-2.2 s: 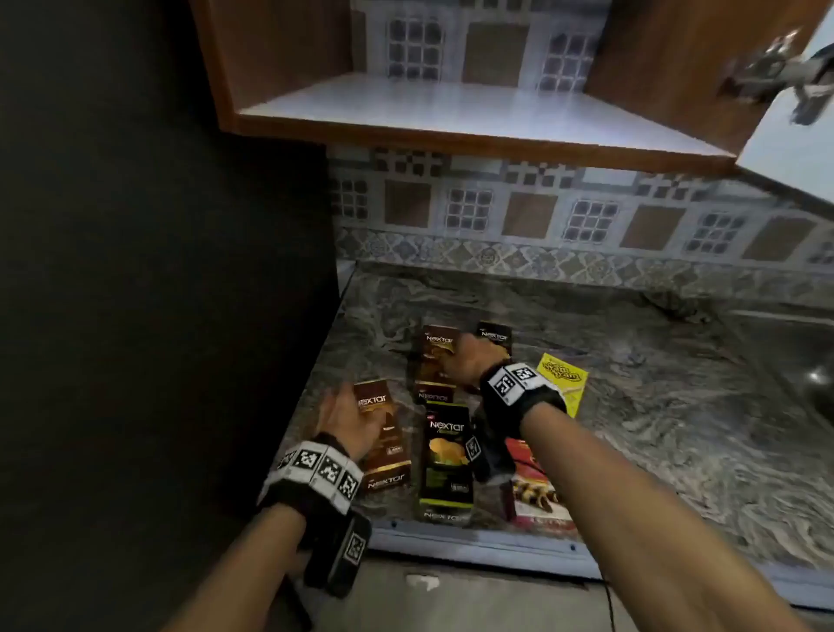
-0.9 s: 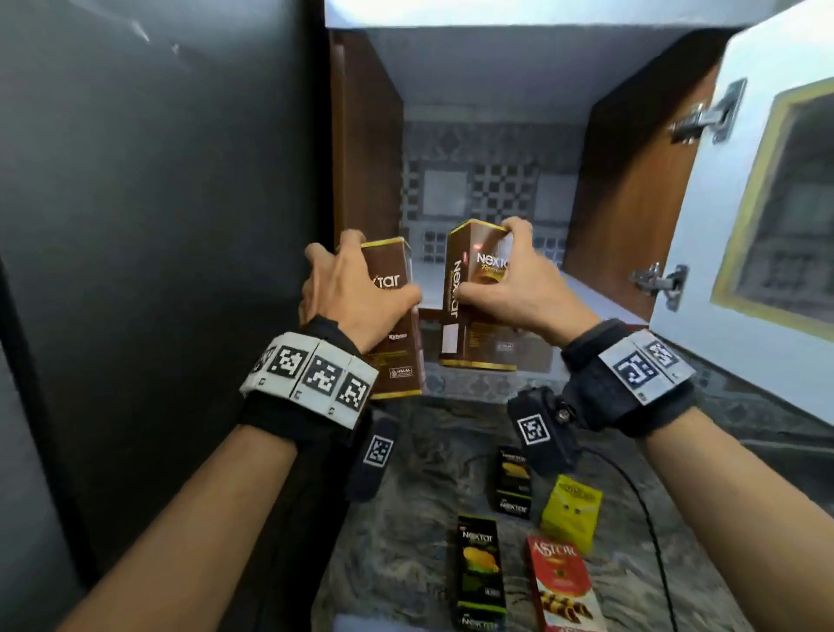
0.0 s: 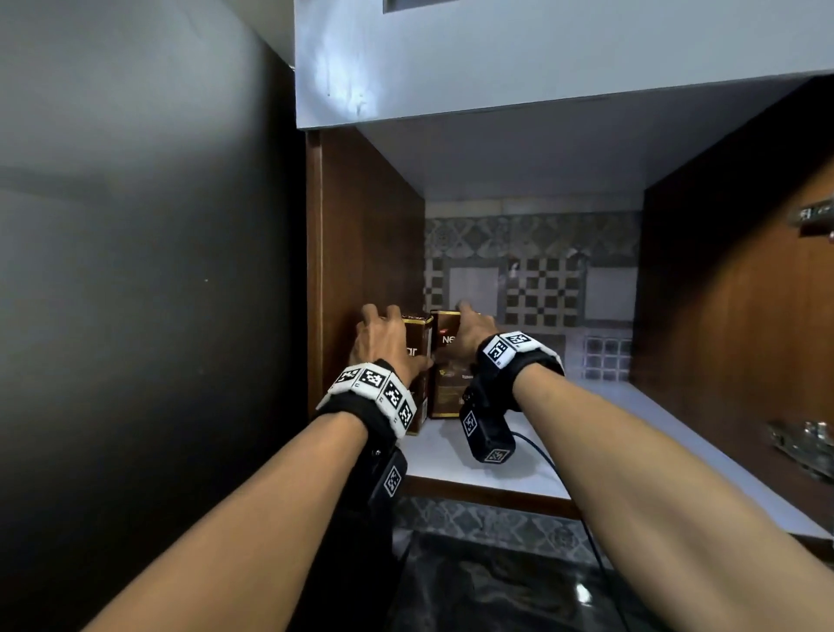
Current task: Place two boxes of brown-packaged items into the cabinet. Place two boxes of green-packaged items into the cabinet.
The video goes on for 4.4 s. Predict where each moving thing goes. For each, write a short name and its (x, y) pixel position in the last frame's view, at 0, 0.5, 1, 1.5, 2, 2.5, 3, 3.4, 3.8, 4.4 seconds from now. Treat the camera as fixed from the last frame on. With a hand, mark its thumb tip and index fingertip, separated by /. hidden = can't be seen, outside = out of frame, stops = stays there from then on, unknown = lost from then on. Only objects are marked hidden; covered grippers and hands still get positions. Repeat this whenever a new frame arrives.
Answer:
brown Nextar box: (410, 374) (402, 376) (396, 378) (379, 366) stops
brown Nextar box: (450, 365) (435, 363) (422, 360) (422, 382) (423, 409) (423, 409) (423, 409) hidden hidden hidden
green and black Nextar box: outside outside outside outside outside outside outside (355, 533) (435, 337) (459, 377)
green and black Nextar box: outside outside outside outside outside outside outside (536, 481) (510, 312) (503, 370)
left hand: (430, 360)/(394, 317) (420, 383)/(396, 318) (417, 374)/(393, 303) (475, 429)/(445, 358) outside outside outside (405, 438)/(341, 372) (460, 295)/(411, 262) (479, 348)/(445, 313)
right hand: (428, 358)/(451, 325) (418, 307)/(435, 308) (411, 285)/(419, 317) (486, 343)/(477, 362) outside outside outside/(591, 590) (473, 536)/(585, 323) (480, 319)/(545, 244) (480, 348)/(530, 306)

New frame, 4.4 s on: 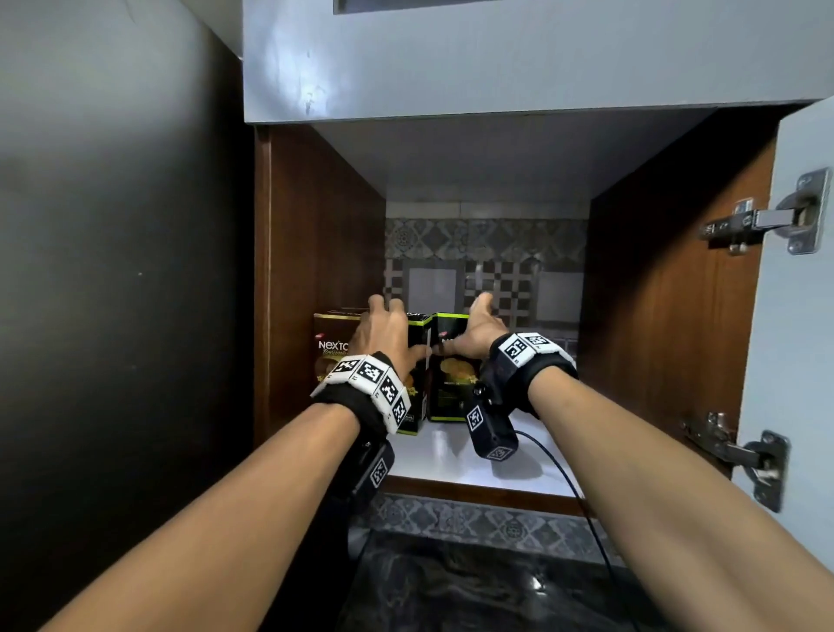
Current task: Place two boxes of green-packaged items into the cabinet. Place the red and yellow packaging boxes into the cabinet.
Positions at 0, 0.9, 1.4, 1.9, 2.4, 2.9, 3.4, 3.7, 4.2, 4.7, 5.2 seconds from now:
green and black Nextar box: (409, 374) (392, 371) (391, 373) (382, 361) stops
green and black Nextar box: (453, 367) (427, 362) (420, 361) hidden hidden hidden hidden hidden hidden hidden hidden
red Astor box: outside outside outside outside outside outside outside outside (395, 427) (485, 368) (458, 379)
yellow snack box: outside outside outside outside outside outside outside outside (515, 378) (523, 313) (494, 356)
left hand: (429, 346)/(397, 312) (404, 374)/(395, 304) (403, 374)/(395, 299) (442, 419)/(417, 338) outside outside outside outside (466, 382)/(369, 316) (515, 351)/(465, 307) (474, 384)/(444, 321)
right hand: (431, 346)/(480, 307) (437, 304)/(445, 313) (409, 283)/(417, 311) (475, 323)/(485, 344) outside outside outside (486, 626)/(559, 573) (471, 339)/(566, 290) (490, 292)/(540, 265) (468, 335)/(501, 312)

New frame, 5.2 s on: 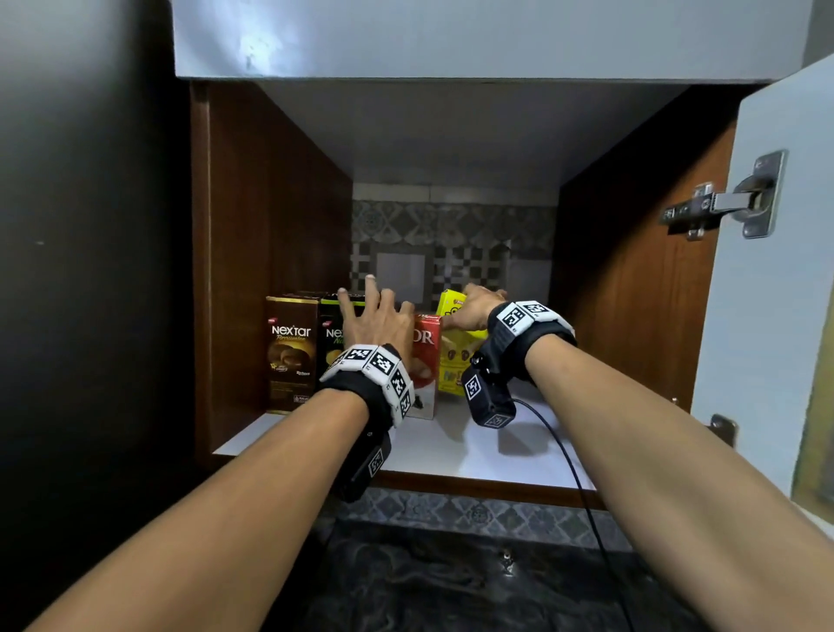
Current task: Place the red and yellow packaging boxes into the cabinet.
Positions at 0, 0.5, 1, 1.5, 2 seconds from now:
yellow snack box: (459, 343) (444, 352) (442, 353) hidden hidden
left hand: (436, 371)/(407, 306) (406, 349)/(407, 293) (406, 362)/(410, 290) (403, 380)/(397, 298) unknown
right hand: (433, 321)/(468, 299) (425, 277)/(429, 306) (417, 274)/(428, 307) (434, 280)/(448, 306) unknown

